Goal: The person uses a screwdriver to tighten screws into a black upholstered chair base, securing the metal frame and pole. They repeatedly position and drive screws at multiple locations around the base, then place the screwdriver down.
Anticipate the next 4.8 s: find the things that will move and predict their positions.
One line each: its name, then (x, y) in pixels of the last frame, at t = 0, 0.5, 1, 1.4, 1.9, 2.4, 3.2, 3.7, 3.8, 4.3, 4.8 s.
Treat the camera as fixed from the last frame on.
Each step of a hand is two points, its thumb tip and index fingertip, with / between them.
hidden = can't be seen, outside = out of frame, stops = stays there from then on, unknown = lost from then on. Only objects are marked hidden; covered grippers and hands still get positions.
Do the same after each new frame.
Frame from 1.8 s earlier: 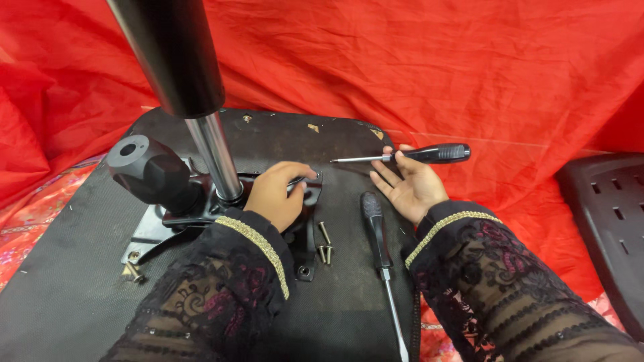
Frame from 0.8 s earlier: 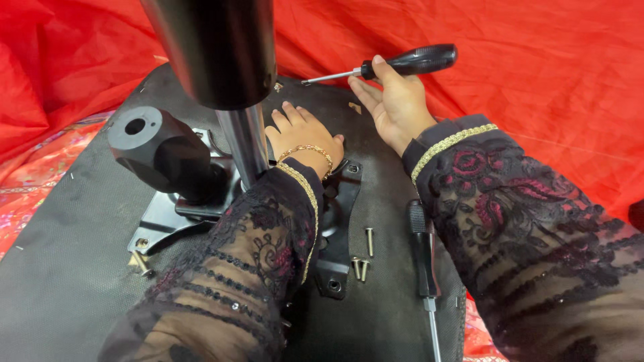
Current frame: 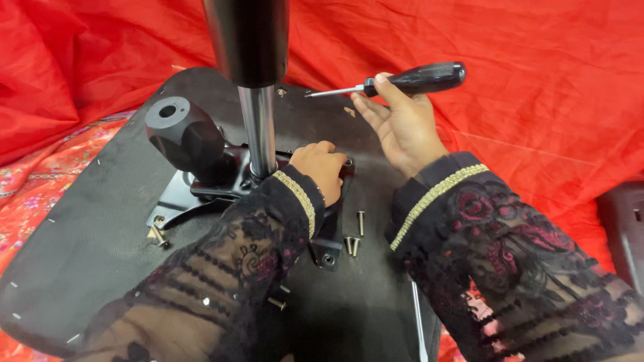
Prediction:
black-handled Phillips screwdriver: (392, 84) (490, 149) (493, 249) (341, 296) (96, 203) (154, 37) (285, 45) (291, 42) (292, 42) (295, 43) (288, 43)
left hand: (337, 182)/(341, 163) (243, 234)/(243, 203) (141, 262)/(136, 233) (98, 242)/(96, 210) (96, 219)/(105, 197) (141, 154)/(155, 140) (249, 121)/(261, 95) (246, 117)/(258, 93) (246, 117)/(258, 94) (258, 112)/(269, 93) (275, 103)/(278, 98)
right hand: (383, 78)/(383, 80) (475, 147)/(471, 135) (470, 248)/(472, 220) (314, 285)/(315, 260) (70, 197)/(62, 159) (121, 30)/(143, 23) (266, 50)/(280, 45) (271, 45)/(286, 43) (272, 44)/(287, 42) (275, 44)/(294, 38) (281, 42)/(298, 32)

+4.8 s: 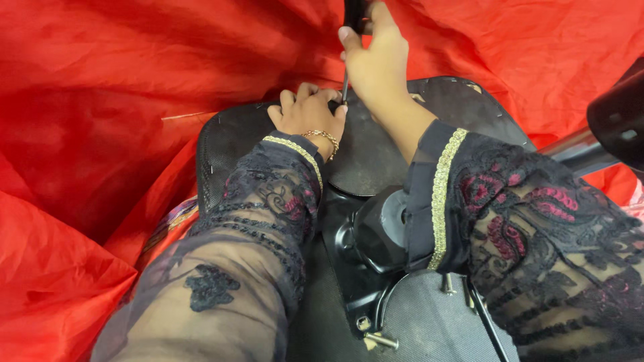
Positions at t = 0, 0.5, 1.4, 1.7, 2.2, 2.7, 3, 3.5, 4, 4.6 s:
black-handled Phillips screwdriver: (353, 30) (362, 40) (371, 46) (387, 42) (393, 84) (392, 99) (392, 102) (393, 104) (390, 106) (420, 86)
left hand: (344, 112)/(338, 103) (345, 114)/(340, 101) (342, 111)/(340, 104) (347, 110)/(336, 101) (342, 102)/(338, 100) (346, 96)/(332, 90) (341, 102)/(347, 102) (344, 94)/(337, 85) (340, 101)/(348, 98) (349, 98)/(332, 97)
right hand: (347, 33)/(360, 10) (352, 57)/(363, 42) (349, 74)/(363, 59) (372, 64)/(371, 47) (365, 113)/(368, 104) (365, 118)/(365, 117) (364, 122)/(368, 116) (364, 122)/(366, 118) (365, 123)/(368, 119) (385, 103)/(389, 100)

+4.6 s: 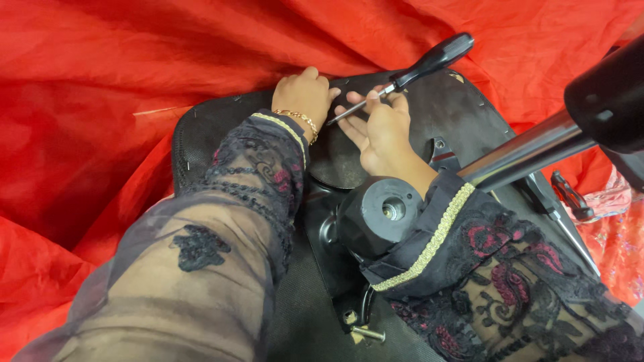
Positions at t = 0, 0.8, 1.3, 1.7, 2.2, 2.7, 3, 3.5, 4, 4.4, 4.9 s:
black-handled Phillips screwdriver: (404, 78) (397, 37) (400, 32) (392, 29) (383, 32) (371, 36) (378, 41) (385, 30) (398, 29) (396, 31) (357, 24)
left hand: (336, 93)/(320, 92) (329, 103)/(326, 83) (331, 101)/(320, 93) (329, 101)/(323, 94) (327, 98)/(325, 92) (328, 98)/(328, 91) (338, 102)/(316, 90) (330, 98)/(320, 92) (325, 98)/(327, 90) (331, 101)/(320, 91) (324, 100)/(326, 88)
right hand: (372, 95)/(375, 92) (348, 75)/(363, 56) (353, 63)/(365, 58) (352, 50)/(359, 46) (339, 29)/(368, 31) (320, 46)/(350, 42) (320, 42)/(338, 55) (345, 49)/(359, 37) (363, 32)/(381, 26) (362, 32)/(384, 24) (341, 24)/(349, 8)

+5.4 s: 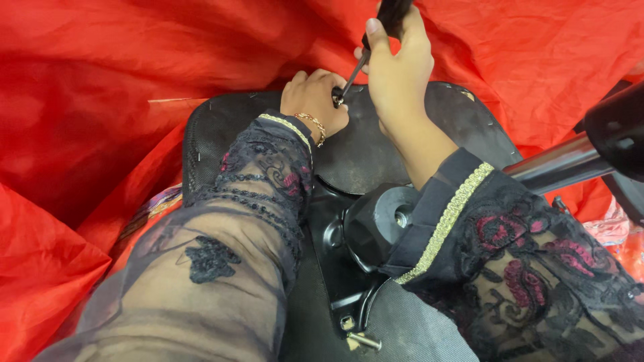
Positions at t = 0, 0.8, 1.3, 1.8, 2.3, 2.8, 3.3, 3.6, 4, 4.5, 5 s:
left hand: (343, 108)/(340, 90) (352, 105)/(336, 98) (348, 107)/(331, 104) (347, 107)/(335, 100) (341, 104)/(338, 100) (335, 98)/(341, 81) (348, 103)/(336, 88) (344, 97)/(341, 93) (352, 99)/(334, 92) (350, 103)/(338, 95) (346, 96)/(340, 91)
right hand: (374, 24)/(381, 11) (367, 19)/(387, 6) (360, 19)/(384, 13) (373, 17)/(381, 6) (369, 20)/(374, 3) (367, 23)/(385, 13) (370, 24)/(388, 13) (366, 18)/(384, 5) (379, 23)/(388, 5) (368, 17)/outside (362, 39)/(381, 14)

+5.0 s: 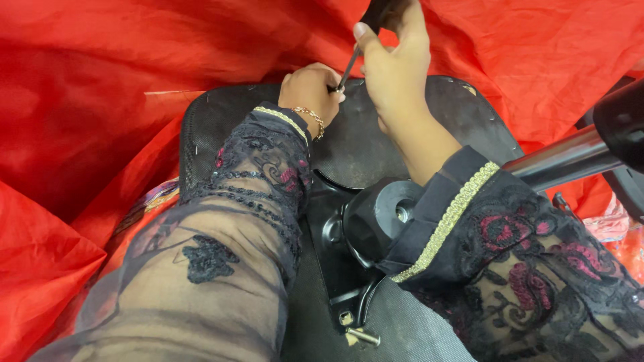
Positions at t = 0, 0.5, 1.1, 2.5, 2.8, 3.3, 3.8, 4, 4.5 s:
black-handled Phillips screwdriver: (373, 20) (380, 26) (385, 28) (389, 28) (396, 31) (398, 33) (403, 24) (398, 26) (391, 26)
right hand: (362, 34)/(381, 8) (357, 27)/(385, 5) (362, 30)/(385, 10) (370, 34)/(390, 9) (368, 39)/(396, 24) (374, 8)/(398, 15) (382, 11)/outside (381, 14)/outside (370, 6)/(384, 14)

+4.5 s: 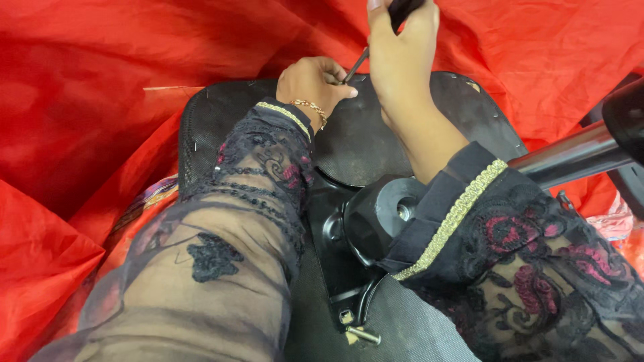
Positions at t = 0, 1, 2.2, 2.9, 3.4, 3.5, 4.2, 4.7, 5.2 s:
black-handled Phillips screwdriver: (396, 16) (381, 18) (400, 6) (442, 25) (466, 41) (472, 44) hidden outside outside
silver screw: (343, 83) (342, 82) (342, 79) (341, 78) (332, 64) (323, 69) (296, 253) outside hidden
left hand: (353, 93)/(340, 80) (348, 94)/(337, 83) (347, 86)/(349, 70) (352, 95)/(337, 77) (338, 68)/(331, 61) (329, 66)/(327, 57) (300, 245)/(296, 231) outside outside/(447, 355)
right hand: outside/(389, 3) outside (382, 4)/outside (400, 35)/(427, 21) (422, 40)/(448, 22) (423, 48)/(449, 19) outside outside outside

